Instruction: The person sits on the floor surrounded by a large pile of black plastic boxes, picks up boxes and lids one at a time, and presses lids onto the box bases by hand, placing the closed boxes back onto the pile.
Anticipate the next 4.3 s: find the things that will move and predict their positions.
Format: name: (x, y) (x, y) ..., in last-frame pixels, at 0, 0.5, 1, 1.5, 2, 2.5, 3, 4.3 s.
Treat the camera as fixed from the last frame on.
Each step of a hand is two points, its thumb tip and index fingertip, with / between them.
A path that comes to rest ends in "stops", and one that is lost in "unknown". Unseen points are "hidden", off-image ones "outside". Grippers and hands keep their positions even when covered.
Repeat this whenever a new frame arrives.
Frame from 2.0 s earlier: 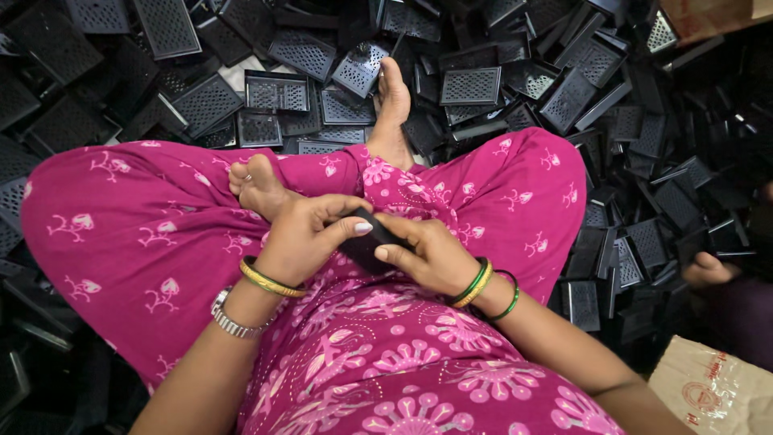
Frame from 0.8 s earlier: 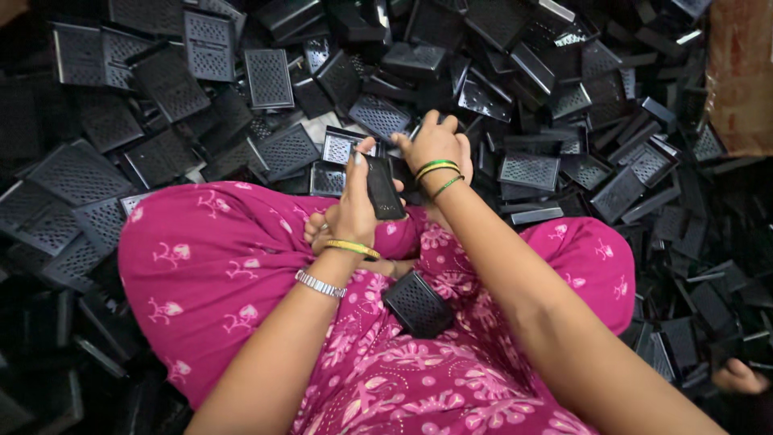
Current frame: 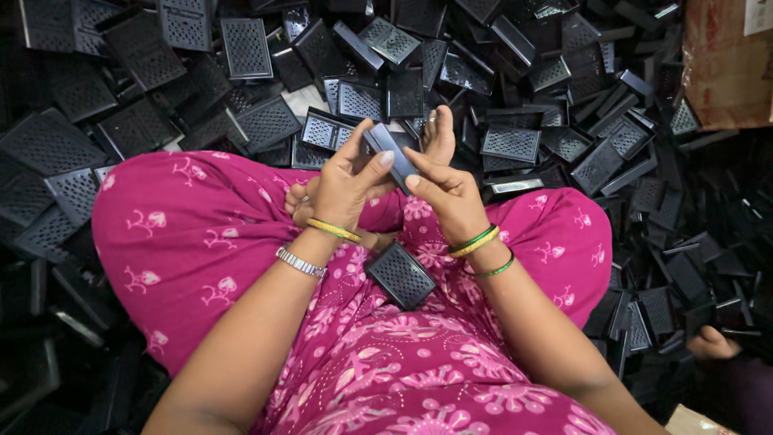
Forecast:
black plastic box base: (384, 160) (408, 186) (408, 297) stops
black perforated box lid: (395, 155) (419, 171) (409, 295) stops
black plastic box base: hidden hidden hidden (397, 140) (281, 122) (317, 128) (350, 133) (420, 219)
black perforated box lid: (327, 130) (327, 130) (327, 130) (327, 130) (335, 148) (351, 126) (355, 128) (428, 212)
left hand: (384, 158)/(373, 123) (381, 171)/(387, 137) (305, 119)/(313, 105) (316, 120)/(320, 118) (293, 127)/(288, 115) (305, 113)/(312, 79) (357, 139)/(342, 104) (404, 202)/(406, 187)
right hand: (411, 183)/(405, 154) (428, 200)/(426, 164) (425, 292)/(418, 256) (403, 172)/(404, 134) (345, 176)/(345, 154) (366, 131)/(372, 107) (370, 162)/(369, 124) (424, 220)/(420, 185)

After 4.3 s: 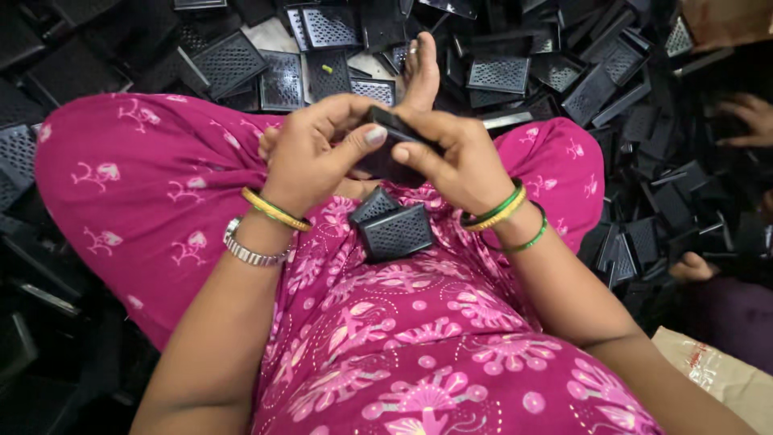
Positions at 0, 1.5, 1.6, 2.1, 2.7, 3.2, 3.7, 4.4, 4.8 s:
black plastic box base: (396, 147) (415, 227) stops
black perforated box lid: (403, 135) (415, 227) stops
black plastic box half: hidden (355, 92) outside outside hidden hidden hidden hidden hidden
black plastic box base: hidden hidden hidden outside (329, 72) (344, 113) (341, 106) (393, 175) (422, 213)
black perforated box lid: hidden hidden hidden hidden (374, 60) (361, 103) (350, 103) (397, 170) (422, 213)
left hand: (378, 134)/(379, 117) (346, 94)/(331, 84) (333, 95)/(319, 81) (337, 105)/(331, 89) (324, 80)/(341, 74) (330, 94)/(337, 55) (333, 106)/(326, 69) (353, 165)/(363, 140) (396, 203)/(400, 185)
right hand: (401, 154)/(395, 116) (363, 127)/(364, 56) (393, 35)/outside (445, 38)/outside (353, 90)/(383, 17) (357, 126)/(367, 67) (360, 132)/(357, 88) (401, 187)/(389, 152) (431, 225)/(418, 194)

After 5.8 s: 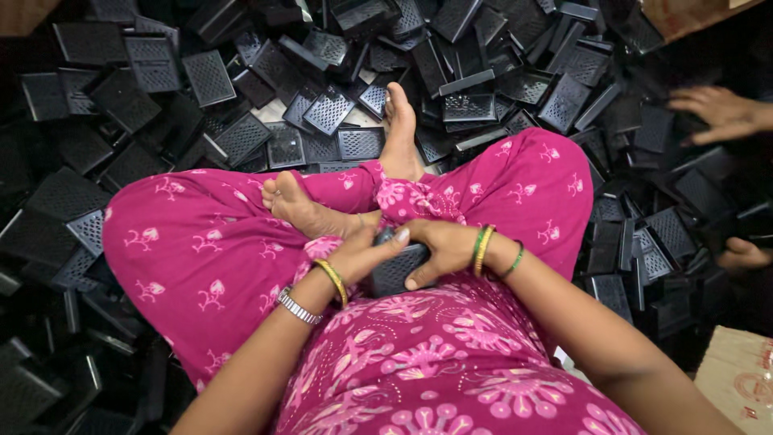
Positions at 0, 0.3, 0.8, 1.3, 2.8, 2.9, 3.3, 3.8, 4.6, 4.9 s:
black perforated plastic box: hidden (406, 276) (411, 264) (460, 245) hidden hidden hidden hidden hidden hidden
black plastic box base: hidden (408, 274) (414, 261) (463, 243) hidden hidden hidden hidden hidden hidden
black perforated box lid: hidden (409, 273) (413, 258) (461, 242) hidden hidden hidden hidden hidden hidden
black plastic box base: (396, 271) (411, 271) (417, 258) (469, 241) hidden hidden hidden hidden hidden hidden
black perforated box lid: (409, 266) (411, 271) (417, 258) (469, 241) hidden hidden hidden hidden hidden hidden
black plastic box base: (399, 267) (413, 266) (419, 250) (466, 234) hidden hidden hidden hidden hidden hidden
black perforated box lid: (399, 267) (413, 266) (419, 250) (466, 234) hidden hidden hidden hidden hidden hidden
black perforated box half: hidden hidden hidden hidden hidden hidden (299, 46) (317, 118) (327, 135) (327, 135)
left hand: (399, 232)/(401, 224) (399, 243)/(407, 237) (389, 216)/(416, 221) (482, 212)/(462, 182) (235, 113)/(244, 113) (242, 118)/(250, 119) (276, 117)/(281, 118) (318, 134)/(327, 130) (303, 133)/(309, 135) (304, 137)/(308, 139)
right hand: (415, 288)/(394, 252) (439, 293)/(408, 228) (428, 294)/(407, 216) (457, 284)/(472, 196) unknown

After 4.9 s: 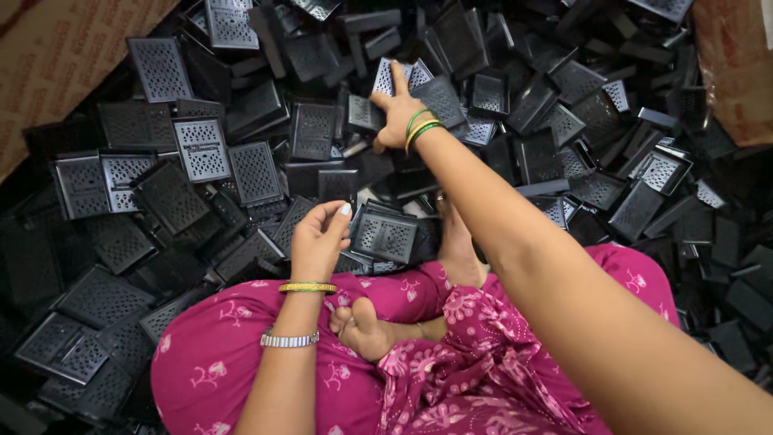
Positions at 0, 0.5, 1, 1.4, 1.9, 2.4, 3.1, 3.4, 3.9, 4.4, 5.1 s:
black plastic box base: hidden hidden (580, 6) (504, 192) (447, 316) (485, 332) (477, 327) (470, 334) (468, 380) (451, 386) (447, 377)
black perforated box lid: hidden hidden (580, 6) (507, 193) (513, 278) (511, 280) (485, 323) (477, 331) (467, 376) (451, 384) (447, 377)
left hand: (345, 209)/(347, 207) (344, 215)/(346, 212) (332, 203)/(333, 199) (451, 259)/(429, 201) (437, 287)/(431, 281) (472, 318)/(452, 273) (453, 302)/(442, 259) (451, 315)/(422, 264) (437, 353)/(426, 342) (431, 366)/(420, 359) (361, 250)/(355, 241)
right hand: (376, 155)/(365, 100) (376, 138)/(363, 73) (553, 11)/outside (502, 221)/(485, 167) (472, 305)/(456, 265) (489, 292)/(466, 263) (482, 328)/(458, 288) (461, 350)/(455, 298) (473, 364)/(452, 339) (451, 373)/(432, 354) (460, 159)/(458, 150)

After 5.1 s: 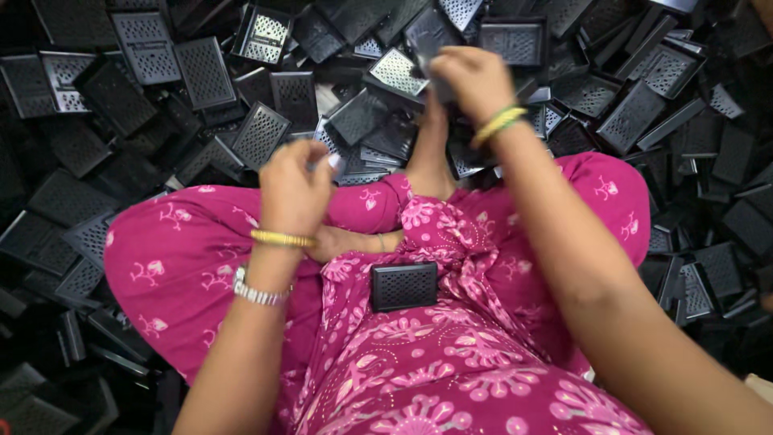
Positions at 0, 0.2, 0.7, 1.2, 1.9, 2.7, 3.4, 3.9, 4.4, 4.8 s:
black plastic box base: (437, 70) (501, 89) (485, 77) (487, 121) (408, 178) (411, 192) (421, 202) (430, 208) (449, 223) (446, 243)
black perforated box lid: hidden hidden hidden (358, 101) (397, 183) (404, 195) (414, 206) (423, 213) (439, 227) (444, 246)
left hand: (329, 164)/(323, 155) (347, 141)/(331, 126) (374, 135)/(380, 117) (385, 127)/(356, 95) (385, 174)/(374, 132) (389, 179)/(386, 147) (397, 193)/(391, 158) (411, 203)/(404, 169) (436, 214)/(426, 179) (425, 233)/(430, 208)
right hand: (440, 63)/(441, 55) (520, 71)/(487, 80) (499, 68)/(478, 73) (497, 132)/(475, 114) (425, 188)/(408, 156) (427, 214)/(415, 178) (440, 222)/(428, 187) (434, 243)/(432, 197) (441, 239)/(444, 193) (457, 244)/(447, 210)

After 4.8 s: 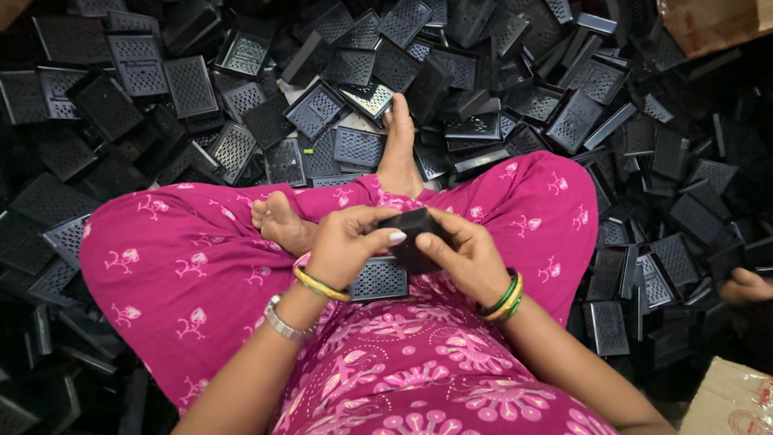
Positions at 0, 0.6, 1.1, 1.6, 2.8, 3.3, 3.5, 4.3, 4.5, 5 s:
black plastic box base: (414, 238) (386, 258) (373, 279) (373, 279) (373, 279) (373, 279) (373, 279) (373, 279) (373, 279) hidden
black perforated box lid: (412, 240) (386, 258) (373, 279) (373, 279) (373, 279) (373, 279) (373, 279) (373, 279) (373, 279) hidden
black plastic box base: hidden hidden hidden (297, 139) (328, 172) (372, 197) (383, 211) (391, 218) (417, 263) (375, 271)
black perforated box lid: (359, 147) (359, 147) (349, 154) (297, 136) (363, 190) (393, 203) (392, 207) (391, 212) (416, 264) (375, 271)
left hand: (396, 232)/(400, 211) (381, 258)/(380, 229) (332, 149)/(330, 151) (304, 132)/(283, 118) (318, 170)/(308, 133) (371, 204)/(361, 164) (380, 207)/(369, 161) (381, 214)/(392, 189) (402, 262)/(402, 259) (260, 132)/(269, 128)
right hand: (425, 240)/(416, 211) (399, 272)/(385, 231) (357, 171)/(346, 130) (307, 113)/(294, 108) (366, 191)/(359, 150) (397, 203)/(383, 176) (399, 203)/(383, 181) (401, 221)/(397, 173) (413, 255)/(399, 225) (359, 135)/(375, 109)

